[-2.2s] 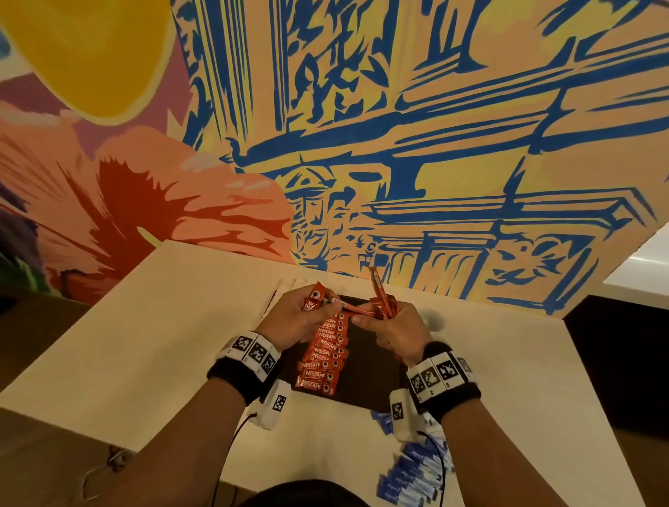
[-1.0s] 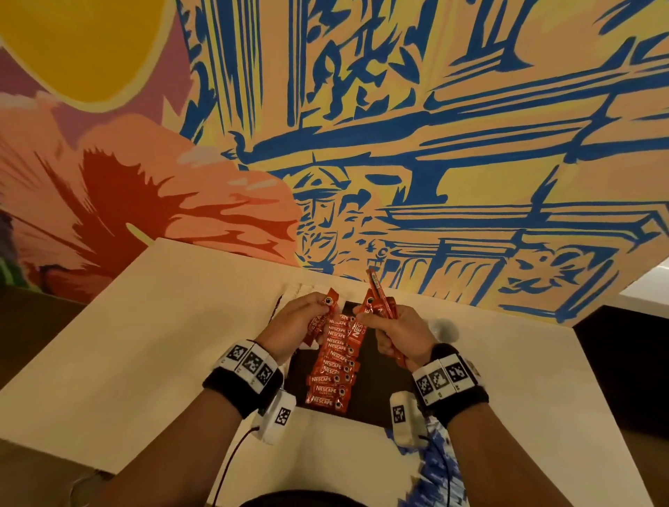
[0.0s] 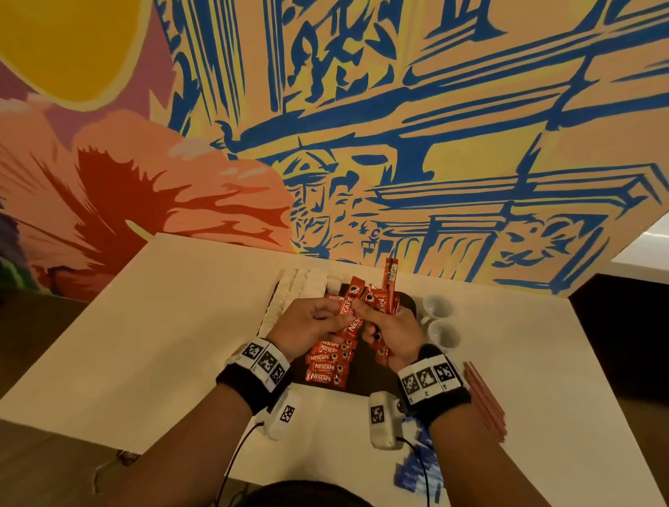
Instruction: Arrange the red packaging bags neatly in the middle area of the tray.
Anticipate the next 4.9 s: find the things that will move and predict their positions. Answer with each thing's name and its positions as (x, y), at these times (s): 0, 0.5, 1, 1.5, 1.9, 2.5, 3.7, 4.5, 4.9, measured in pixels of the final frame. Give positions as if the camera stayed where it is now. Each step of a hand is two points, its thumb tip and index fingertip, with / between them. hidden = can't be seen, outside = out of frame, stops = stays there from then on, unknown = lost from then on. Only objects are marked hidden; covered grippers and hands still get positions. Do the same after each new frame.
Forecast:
bunch of red Nescafe sachets: (386, 303) (396, 338) (386, 325) (374, 318) (367, 308) (366, 313) (374, 295) (365, 299) (377, 296)
red Nescafe sachet: (349, 301) (350, 348) (346, 327) (340, 308) (340, 307) (341, 311) hidden hidden hidden
red Nescafe sachet: (356, 319) (355, 361) (348, 338) (340, 318) (339, 314) (341, 317) hidden hidden hidden
red Nescafe sachet: hidden hidden hidden hidden hidden hidden (369, 294) (346, 297) (349, 301)
left hand: (351, 318)/(348, 314) (347, 362)/(350, 353) (328, 331)/(328, 327) (324, 309)/(322, 307) (322, 305)/(321, 301) (326, 317)/(333, 311) (342, 297)/(343, 290) (345, 283)/(351, 276) (346, 310)/(349, 297)
right hand: (356, 304)/(358, 310) (365, 341)/(374, 352) (359, 324)/(366, 337) (358, 311)/(361, 320) (354, 310)/(358, 315) (352, 316)/(360, 321) (370, 300)/(371, 307) (345, 309)/(353, 311) (354, 294)/(360, 310)

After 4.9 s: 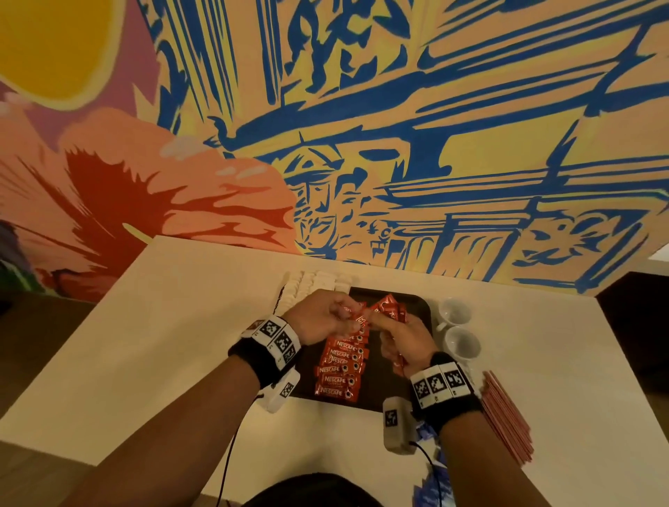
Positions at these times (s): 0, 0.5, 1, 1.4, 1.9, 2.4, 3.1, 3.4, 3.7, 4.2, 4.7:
bunch of red Nescafe sachets: (392, 313) (395, 318) (400, 332) (393, 337) (387, 337) (398, 345) (414, 386) (399, 371) (386, 365) (405, 372) (403, 314)
red Nescafe sachet: (361, 318) (353, 313) (352, 288) (353, 305) stops
red Nescafe sachet: hidden hidden hidden hidden hidden (383, 325) (366, 389) (352, 379) (341, 370) (335, 325) (342, 312)
left hand: (357, 328)/(361, 312) (349, 320)/(353, 306) (343, 289)/(342, 283) (342, 299)/(343, 297) (340, 295)/(344, 298) (355, 300)/(356, 294) (350, 383)/(350, 381) (346, 382)/(349, 360) (332, 377)/(339, 358) (330, 335)/(329, 320) (335, 315)/(335, 307)
right hand: (366, 311)/(373, 328) (371, 307)/(372, 328) (389, 309)/(379, 314) (390, 316)/(379, 321) (382, 315)/(374, 321) (384, 321)/(376, 324) (386, 387)/(381, 397) (369, 374)/(368, 382) (353, 358)/(355, 373) (397, 345)/(381, 354) (390, 301)/(389, 305)

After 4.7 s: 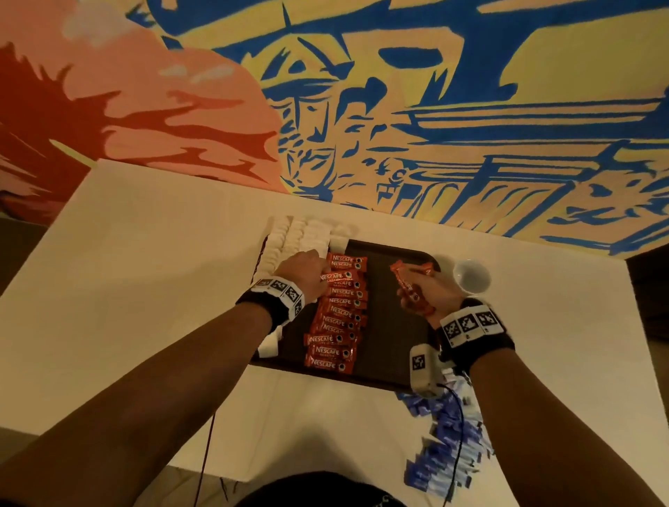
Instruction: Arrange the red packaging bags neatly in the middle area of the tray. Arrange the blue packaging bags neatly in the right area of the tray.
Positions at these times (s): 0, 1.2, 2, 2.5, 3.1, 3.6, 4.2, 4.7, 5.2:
bunch of red Nescafe sachets: (414, 286) (393, 255) (377, 246) hidden hidden hidden hidden hidden hidden
red Nescafe sachet: hidden hidden hidden (358, 293) (318, 355) (325, 364) (331, 353) stops
bunch of blue sachets: (446, 458) (446, 458) (446, 458) (446, 458) (446, 458) (443, 453) (438, 448) (432, 438) (427, 435)
left hand: (330, 281)/(329, 269) (340, 268)/(341, 259) (337, 261)/(338, 256) (352, 275)/(355, 273) (300, 354)/(311, 346) (315, 375)/(319, 348) (323, 357)/(324, 337) (381, 410)/(381, 386) (427, 460)/(420, 436)
right hand: (400, 271)/(397, 273) (373, 255)/(370, 249) (368, 251)/(368, 249) (358, 286)/(347, 288) (337, 365)/(340, 350) (372, 382)/(372, 366) (434, 500)/(469, 414) (445, 481)/(460, 410) (441, 466)/(446, 423)

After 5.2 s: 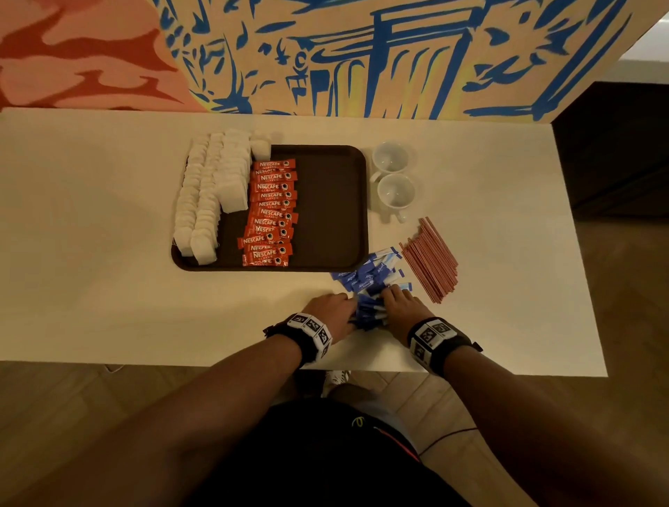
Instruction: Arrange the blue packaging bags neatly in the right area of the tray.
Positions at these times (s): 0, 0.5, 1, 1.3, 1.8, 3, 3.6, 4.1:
bunch of blue sachets: (369, 310) (364, 306) (361, 280) (344, 250) (331, 222) (279, 159) (316, 174) (371, 182)
blue and white sachet: hidden hidden hidden hidden hidden (206, 179) (243, 202) (290, 212)
left hand: (359, 321)/(354, 306) (354, 312)/(350, 306) (357, 300)/(353, 272) (350, 265)/(343, 245) (311, 215)/(313, 194) (171, 175)/(181, 163) (218, 211)/(223, 182) (279, 218)/(284, 200)
right hand: (374, 325)/(379, 293) (373, 320)/(371, 291) (363, 304)/(364, 285) (334, 281)/(338, 268) (297, 248)/(311, 256) (202, 180)/(228, 191) (260, 196)/(269, 203) (331, 189)/(342, 207)

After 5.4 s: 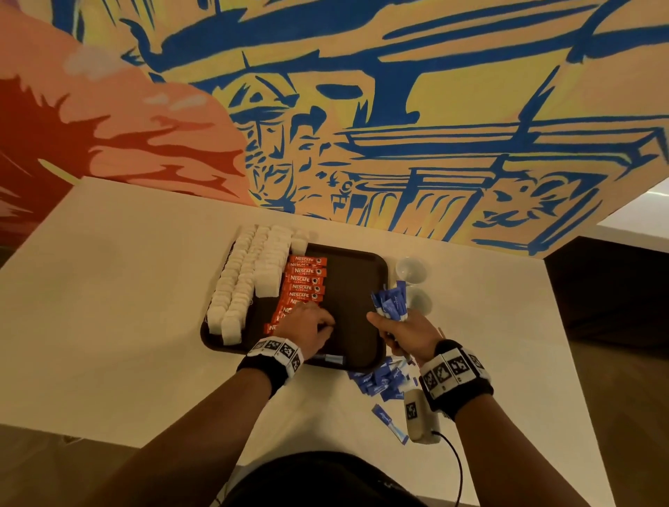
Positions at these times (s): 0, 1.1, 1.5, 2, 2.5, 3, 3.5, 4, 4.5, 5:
bunch of blue sachets: (391, 304) (335, 294) (348, 307) (390, 327) (399, 315) (392, 314) (391, 320) (389, 319) (370, 305) (375, 279)
blue and white sachet: hidden (287, 305) (295, 318) (316, 338) (336, 348) (334, 350) (341, 350) (335, 351) stops
blue and white sachet: hidden hidden hidden hidden hidden hidden hidden hidden (348, 311) (327, 295)
left hand: (332, 324)/(335, 318) (269, 302)/(276, 289) (285, 323)/(293, 306) (311, 338)/(312, 331) (327, 346)/(328, 337) (324, 348)/(327, 338) (332, 347)/(335, 338) (330, 342)/(334, 334) (340, 303)/(344, 298) (299, 290)/(310, 288)
right hand: (369, 313)/(384, 328) (302, 307)/(318, 315) (320, 309)/(324, 323) (369, 329)/(374, 350) (380, 321)/(386, 342) (377, 319)/(380, 338) (378, 326)/(379, 341) (374, 327)/(375, 344) (350, 313)/(354, 324) (348, 281)/(352, 290)

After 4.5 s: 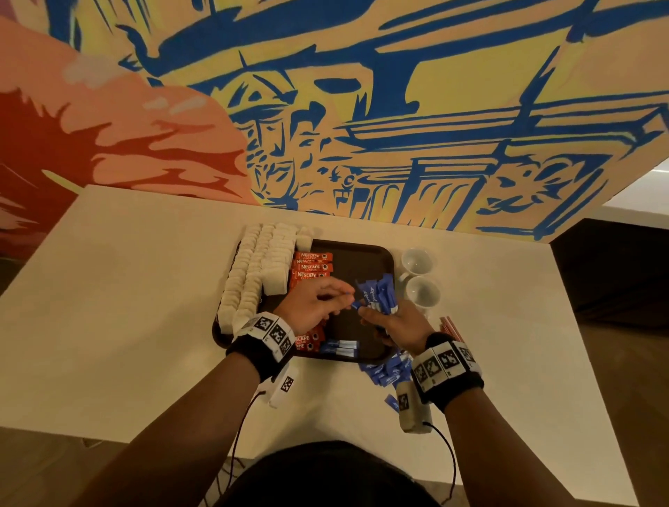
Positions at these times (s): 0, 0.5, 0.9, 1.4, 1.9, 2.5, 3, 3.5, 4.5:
bunch of blue sachets: (378, 297) (383, 271) (361, 284) (385, 309) (409, 320) (407, 315) (391, 307) (408, 292) (386, 304)
blue and white sachet: (358, 304) (338, 288) (305, 307) (322, 307) (347, 331) (349, 335) (343, 335) stops
blue and white sachet: hidden hidden hidden hidden hidden hidden hidden (367, 299) (342, 301)
left hand: (349, 296)/(353, 291) (309, 286)/(319, 283) (296, 318)/(304, 293) (316, 307)/(323, 295) (339, 330)/(343, 322) (341, 332)/(344, 326) (374, 301)/(379, 288) (352, 295)/(353, 290) (332, 298)/(335, 298)
right hand: (359, 306)/(364, 317) (356, 275)/(361, 282) (328, 296)/(339, 302) (357, 314)/(372, 324) (389, 332)/(402, 341) (388, 328)/(400, 330) (369, 323)/(383, 326) (381, 295)/(379, 306) (358, 316)/(372, 322)

